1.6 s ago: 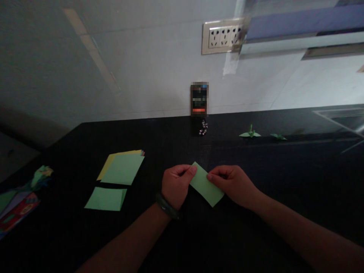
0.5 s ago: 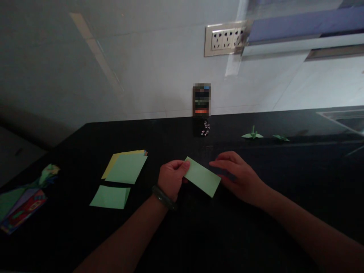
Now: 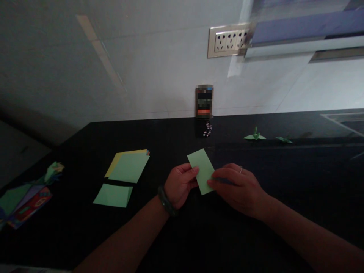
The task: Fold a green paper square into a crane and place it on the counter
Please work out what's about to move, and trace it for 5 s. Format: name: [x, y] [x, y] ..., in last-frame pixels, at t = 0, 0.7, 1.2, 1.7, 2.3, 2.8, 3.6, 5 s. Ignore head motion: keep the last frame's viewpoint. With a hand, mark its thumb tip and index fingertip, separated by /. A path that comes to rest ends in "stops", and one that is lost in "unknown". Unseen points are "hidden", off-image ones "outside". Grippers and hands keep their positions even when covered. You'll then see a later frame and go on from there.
green origami paper: [202, 171] [210, 177] [212, 176] [212, 177] [210, 176] [210, 179] [208, 182] [210, 185]
left hand: [203, 168]/[206, 166] [208, 175]/[214, 171] [213, 177]/[219, 174] [212, 176]/[218, 175] [209, 174]/[215, 173] [208, 175]/[211, 174] [207, 176]/[208, 179] [210, 178]/[211, 184]
right hand: [217, 187]/[209, 184] [214, 175]/[214, 177] [214, 173]/[216, 178] [213, 174]/[215, 179] [215, 169]/[217, 172] [214, 174]/[216, 178] [216, 172]/[213, 179] [215, 177]/[214, 184]

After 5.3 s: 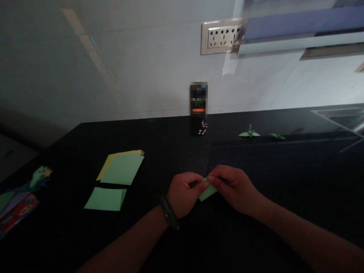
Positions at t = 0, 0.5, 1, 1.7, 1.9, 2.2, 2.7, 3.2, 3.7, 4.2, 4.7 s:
green origami paper: [207, 189] [204, 187] [203, 185] [199, 180] [200, 180] [199, 182] [199, 179] [207, 185] stops
left hand: [208, 183]/[208, 187] [205, 178]/[205, 186] [203, 178]/[204, 182] [201, 173]/[201, 177] [201, 172]/[201, 177] [201, 174]/[200, 178] [199, 170]/[199, 175] [206, 178]/[206, 185] [209, 181]/[207, 186] [204, 178]/[205, 182] [205, 180]/[206, 183]
right hand: [210, 179]/[210, 186] [208, 182]/[208, 190] [210, 185]/[211, 190] [212, 186]/[212, 185] [211, 188]/[211, 186] [207, 192]/[204, 188] [204, 189]/[209, 181] [211, 172]/[212, 175] [210, 180]/[213, 181] [207, 178]/[208, 180] [210, 178]/[209, 180]

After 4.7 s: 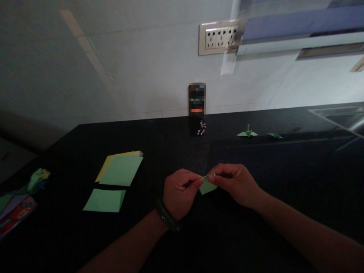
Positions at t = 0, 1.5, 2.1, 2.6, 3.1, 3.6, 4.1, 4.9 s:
green origami paper: [208, 184] [210, 176] [211, 177] [209, 181] [210, 183] [209, 178] [209, 184] [205, 181]
left hand: [203, 180]/[204, 183] [203, 181]/[202, 175] [204, 182]/[203, 175] [210, 186]/[208, 177] [207, 180]/[207, 184] [205, 179]/[206, 177] [204, 181]/[202, 194] [201, 176]/[198, 188]
right hand: [208, 179]/[208, 181] [210, 178]/[210, 183] [208, 180]/[211, 187] [206, 185]/[210, 192] [203, 187]/[210, 196] [206, 183]/[213, 188] [206, 176]/[208, 184] [208, 175]/[209, 184]

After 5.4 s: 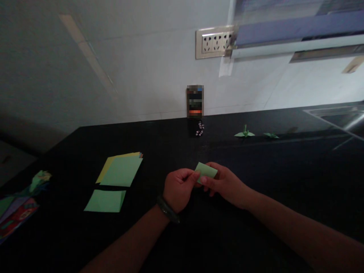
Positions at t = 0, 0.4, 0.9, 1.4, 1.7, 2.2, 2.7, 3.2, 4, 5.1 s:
green origami paper: [205, 172] [203, 174] [200, 179] [204, 170] [198, 174] [198, 172] [200, 174] [200, 173] [199, 177] [205, 185]
left hand: [198, 172]/[199, 181] [198, 171]/[198, 179] [197, 169]/[199, 174] [199, 173]/[199, 182] [194, 168]/[194, 172] [201, 178]/[200, 172] [195, 172]/[198, 170] [194, 170]/[196, 166] [199, 176]/[189, 158] [203, 182]/[200, 183]
right hand: [200, 177]/[201, 175] [200, 181]/[202, 186] [204, 171]/[207, 180] [207, 165]/[210, 171] [203, 179]/[205, 179] [208, 171]/[206, 171] [207, 168]/[203, 174] [207, 169]/[205, 175] [208, 176]/[209, 177] [210, 163]/[207, 168]

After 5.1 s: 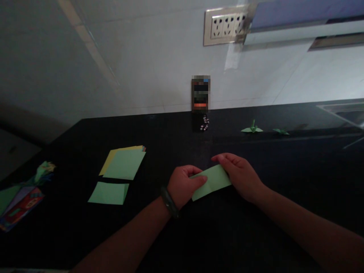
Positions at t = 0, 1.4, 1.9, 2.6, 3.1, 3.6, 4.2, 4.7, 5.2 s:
green origami paper: [210, 181] [199, 181] [198, 180] [198, 180] [198, 181] [199, 182] [199, 178] [203, 173] [205, 153]
left hand: [208, 178]/[206, 178] [200, 169]/[201, 171] [200, 168]/[201, 170] [200, 168]/[200, 169] [199, 166]/[202, 172] [204, 169]/[201, 173] [206, 175]/[202, 170] [203, 174]/[199, 167] [187, 153]/[198, 157]
right hand: [216, 158]/[212, 163] [217, 176]/[203, 175] [217, 181]/[203, 177] [216, 186]/[203, 179] [216, 183]/[202, 179] [215, 185]/[201, 181] [215, 181]/[202, 177] [218, 167]/[212, 153] [223, 167]/[214, 163]

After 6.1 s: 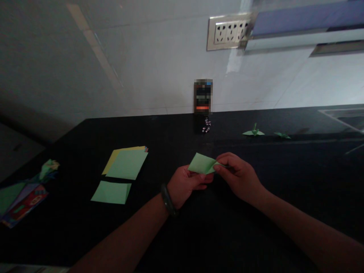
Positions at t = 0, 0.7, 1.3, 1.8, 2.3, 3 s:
left hand: [209, 175]/[211, 171] [209, 176]/[210, 179] [210, 176]/[211, 182] [214, 181]/[212, 177] [212, 176]/[213, 185] [212, 173]/[214, 177]
right hand: [216, 167]/[216, 170] [214, 166]/[216, 168] [214, 165]/[215, 159] [215, 165]/[217, 167] [213, 166]/[216, 169] [209, 175]/[213, 176]

